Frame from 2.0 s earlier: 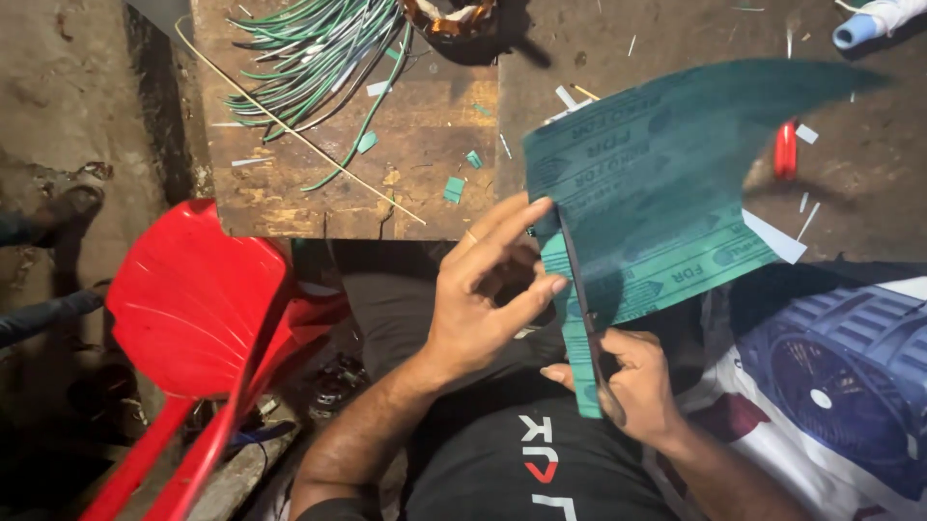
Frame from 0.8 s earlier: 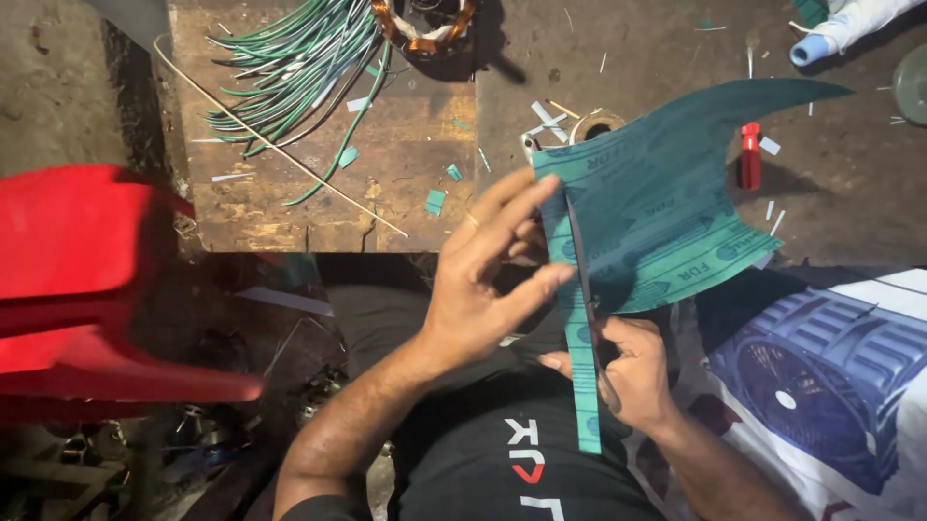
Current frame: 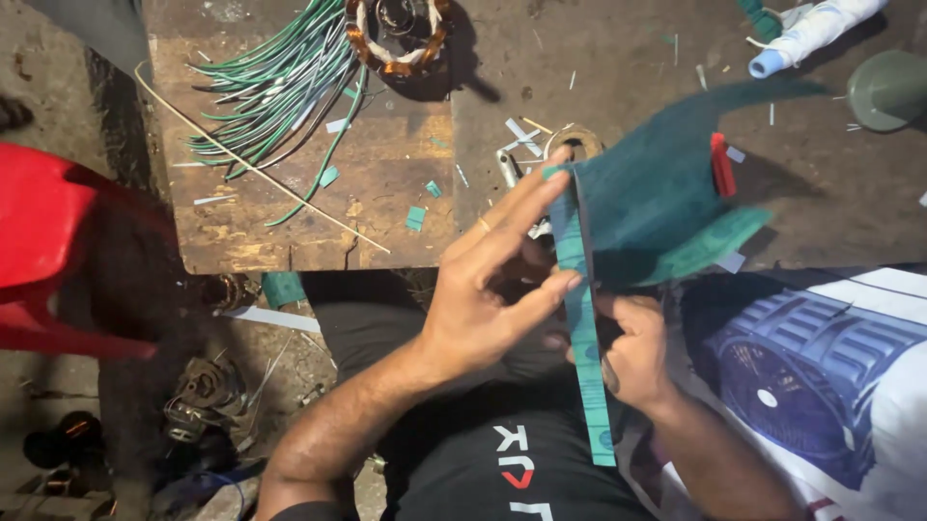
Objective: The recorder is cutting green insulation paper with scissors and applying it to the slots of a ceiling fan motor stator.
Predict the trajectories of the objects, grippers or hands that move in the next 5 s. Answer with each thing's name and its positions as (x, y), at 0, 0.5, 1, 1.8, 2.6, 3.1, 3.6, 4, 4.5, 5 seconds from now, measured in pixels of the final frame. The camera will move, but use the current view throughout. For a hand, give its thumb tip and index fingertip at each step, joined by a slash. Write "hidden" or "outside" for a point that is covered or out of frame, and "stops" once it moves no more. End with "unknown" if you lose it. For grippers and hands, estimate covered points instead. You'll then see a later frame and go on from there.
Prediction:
large metal scissors: (591, 275) (604, 174) (724, 217) (669, 221) (579, 300) (541, 323) (543, 322) (543, 323) (728, 313) (749, 323)
green insulation paper sheet: (659, 195) (622, 69) stops
long green paper strip: (581, 316) (579, 210) (589, 216) (499, 183) (457, 162) (449, 145) (454, 143) (459, 144) (575, 230) (646, 236)
left hand: (565, 284)/(559, 175) (574, 184)/(569, 33) (599, 210)/(564, 43) (504, 301)/(500, 250) (492, 284)/(479, 234) (490, 276)/(478, 214) (496, 273)/(482, 209) (502, 276)/(486, 211) (532, 367)/(532, 315) (408, 254)/(406, 207)
right hand: (558, 338)/(561, 281) (549, 237)/(554, 209) (596, 262)/(620, 221) (563, 261)/(583, 238) (535, 347)/(547, 327) (506, 393)/(516, 356) (514, 387)/(516, 355) (513, 387)/(521, 353) (616, 348)/(639, 288) (616, 318)/(662, 296)

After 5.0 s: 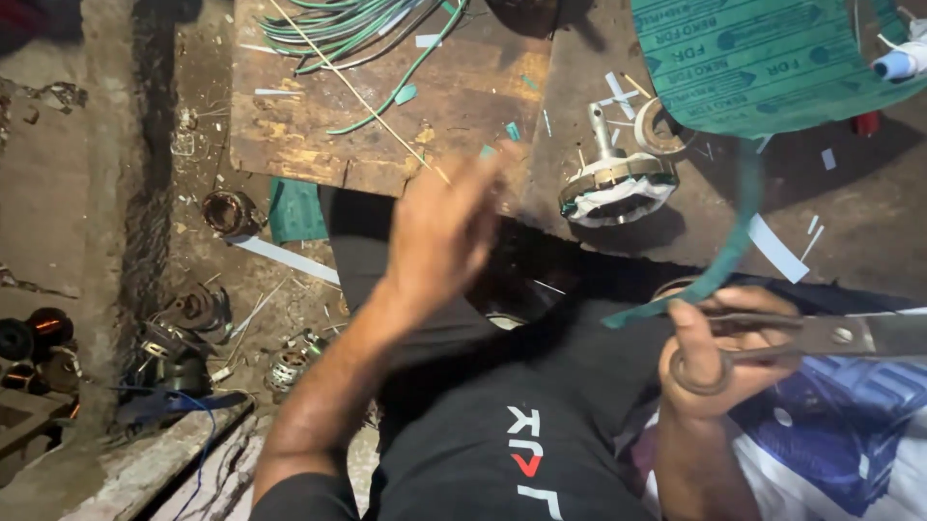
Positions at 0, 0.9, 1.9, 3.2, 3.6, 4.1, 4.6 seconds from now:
large metal scissors: (833, 336) (720, 290) (739, 276) (841, 334) (826, 303) (779, 292) (773, 286)
long green paper strip: (739, 232) (667, 231) (691, 224) (821, 258) (733, 245) (707, 227) (701, 223)
small green paper piece: (487, 152) (493, 149) (506, 184) (601, 260) (616, 263) (623, 275) (616, 278)
left hand: (488, 198)/(511, 145) (489, 165)/(504, 128) (500, 205)/(505, 172) (589, 264)/(593, 245) (605, 278)/(605, 255) (607, 289)/(603, 266) (597, 289)/(603, 270)
right hand: (684, 308)/(740, 294) (614, 315)/(640, 295) (628, 305)/(654, 284) (679, 282)/(737, 286) (674, 281)/(716, 289) (635, 283)/(687, 272) (635, 284)/(682, 268)

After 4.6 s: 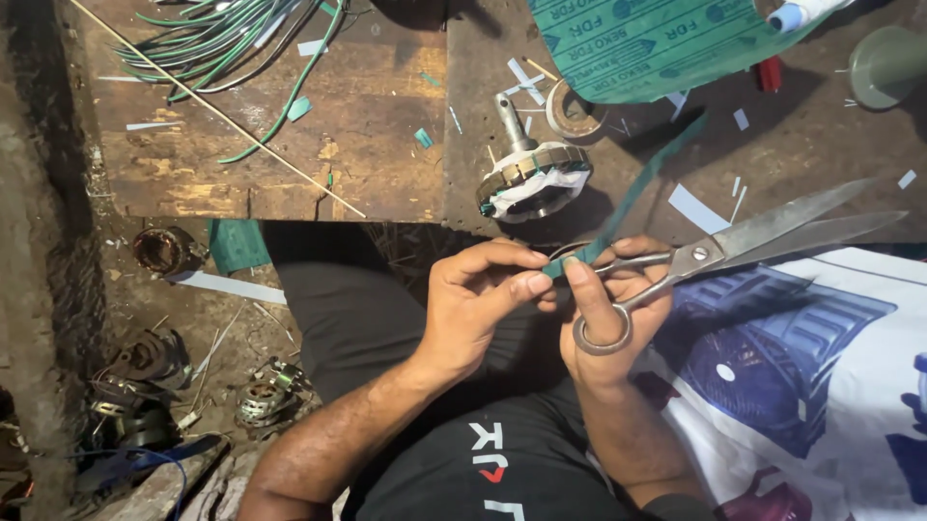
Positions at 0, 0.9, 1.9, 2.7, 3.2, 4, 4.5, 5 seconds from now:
large metal scissors: (713, 250) (710, 247) (706, 250) (543, 330) (530, 320) (536, 321) (549, 335) (681, 285)
small green paper piece: (553, 268) (550, 267) (547, 262) (507, 247) (500, 247) (509, 246) (489, 243) (417, 156)
small green paper piece: hidden hidden hidden hidden hidden hidden (490, 244) (420, 156)
left hand: (536, 282)/(539, 261) (533, 279)/(538, 262) (535, 275)/(537, 254) (491, 256)/(490, 248) (486, 253)/(486, 245) (494, 254)/(495, 247) (475, 252)/(474, 241) (407, 170)/(401, 153)
right hand: (576, 269)/(623, 244) (576, 267)/(618, 240) (571, 263)/(616, 237) (527, 406)/(532, 384) (511, 385)/(522, 368) (520, 380)/(536, 375) (527, 380)/(545, 355) (606, 322)/(630, 305)

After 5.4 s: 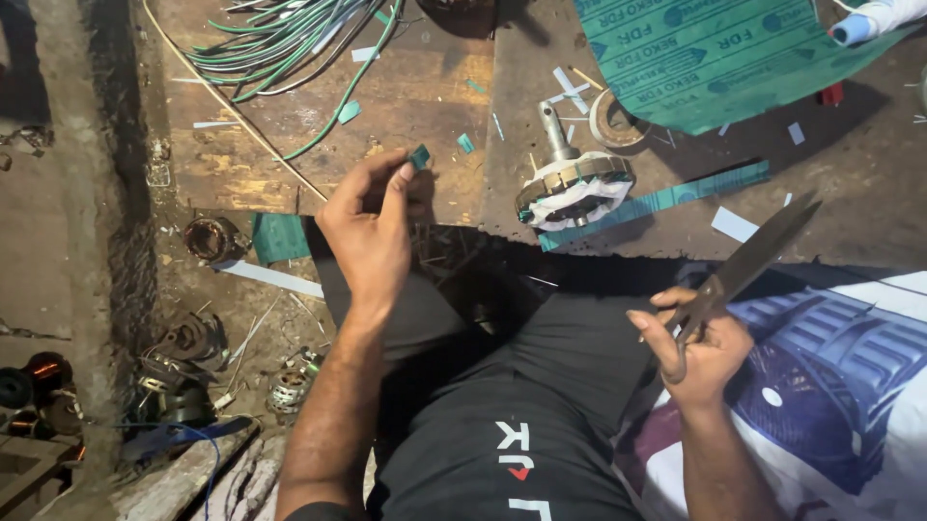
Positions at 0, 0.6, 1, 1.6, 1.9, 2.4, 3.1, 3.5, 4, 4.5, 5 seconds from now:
large metal scissors: (717, 289) (764, 272) (654, 279) (572, 289) (682, 289) (692, 260) (697, 260) stops
long green paper strip: (656, 201) (656, 201) (656, 201) (649, 204) (645, 212) (656, 227) stops
small green paper piece: (419, 156) (376, 128) stops
small green paper piece: (420, 156) (400, 158) (508, 261) (535, 260) (548, 260) (554, 268) (561, 273) stops
left hand: (405, 169)/(401, 151) (388, 164)/(389, 156) (493, 260)/(498, 245) (523, 256)/(528, 247) (532, 267)/(534, 249) (536, 276)/(543, 258) (544, 282)/(549, 264) stops
right hand: (639, 314)/(661, 300) (664, 280)/(685, 272) (615, 261)/(644, 238) (592, 274)/(601, 252) (579, 283)/(610, 273) (575, 271)/(612, 259) (579, 277)/(616, 260) stops

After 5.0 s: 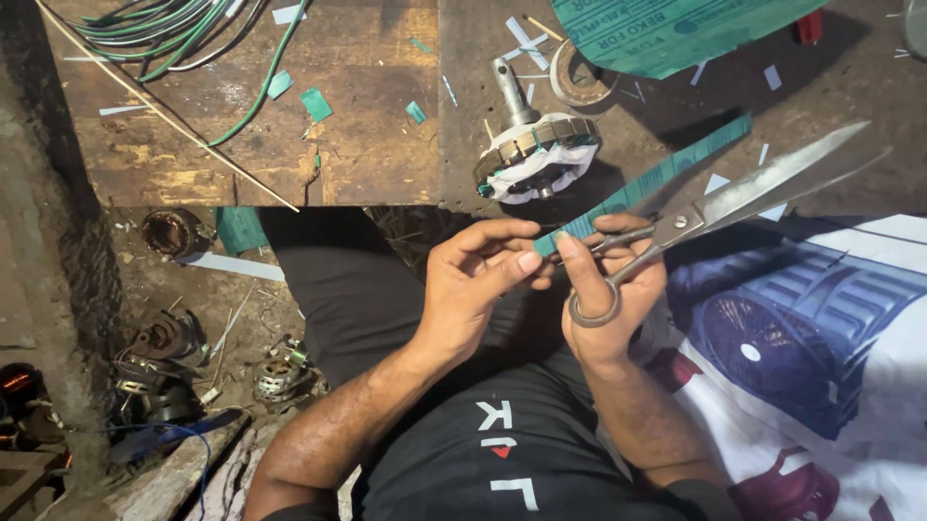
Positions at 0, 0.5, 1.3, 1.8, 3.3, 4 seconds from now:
large metal scissors: (690, 220) (660, 275) (542, 304) (545, 308) (662, 264) (640, 209)
long green paper strip: (645, 184) (629, 189) (626, 189) (627, 190) (647, 196) (647, 196)
small green paper piece: (545, 245) (523, 236) (512, 234) (513, 235) (538, 266) (545, 290)
left hand: (525, 260)/(532, 232) (508, 242)/(509, 230) (496, 240)/(498, 232) (498, 240)/(500, 234) (522, 274)/(522, 263) (533, 297)/(545, 273)
right hand: (566, 244)/(601, 222) (566, 287)/(571, 286) (528, 372)/(539, 360) (530, 372)/(542, 364) (558, 283)/(588, 252) (563, 286)/(571, 248)

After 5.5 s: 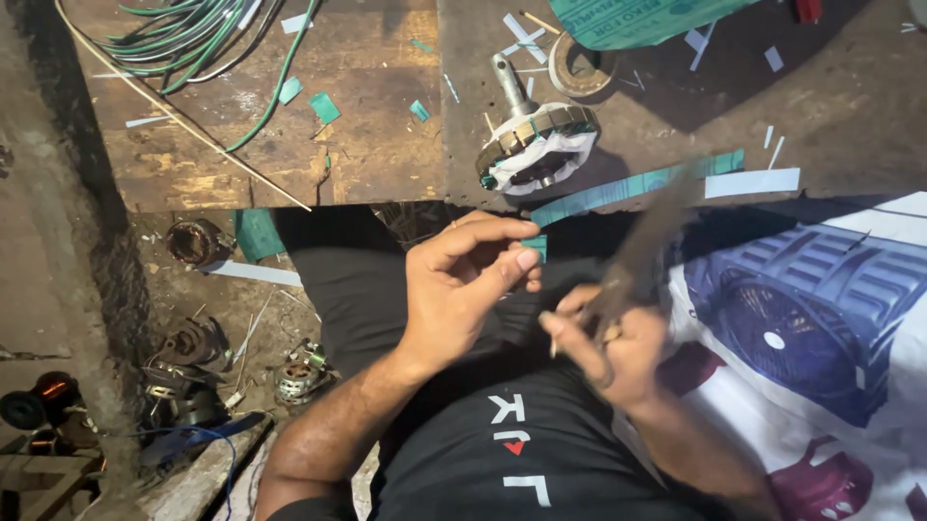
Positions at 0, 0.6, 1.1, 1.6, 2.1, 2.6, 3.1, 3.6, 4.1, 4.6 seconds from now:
large metal scissors: (623, 282) (549, 311) (551, 309) (551, 308) (554, 307) (555, 306) (563, 303) (568, 309) (570, 328) (665, 277)
small green paper piece: (535, 247) (534, 230) (535, 225) (533, 225) (534, 226) (537, 223) (545, 229) (518, 223) (371, 135) (346, 110)
left hand: (524, 260)/(533, 234) (525, 240)/(527, 213) (525, 236)/(528, 210) (525, 235)/(528, 209) (525, 235)/(528, 209) (528, 233)/(530, 207) (536, 237)/(538, 212) (510, 236)/(507, 209) (366, 148)/(351, 125) (348, 152)/(340, 136)
right hand: (561, 319)/(574, 298) (515, 371)/(534, 351) (516, 366)/(536, 350) (516, 363)/(537, 346) (519, 364)/(540, 347) (523, 358)/(546, 348) (528, 360)/(552, 344) (525, 361)/(548, 348) (527, 364)/(544, 348) (600, 300)/(613, 293)

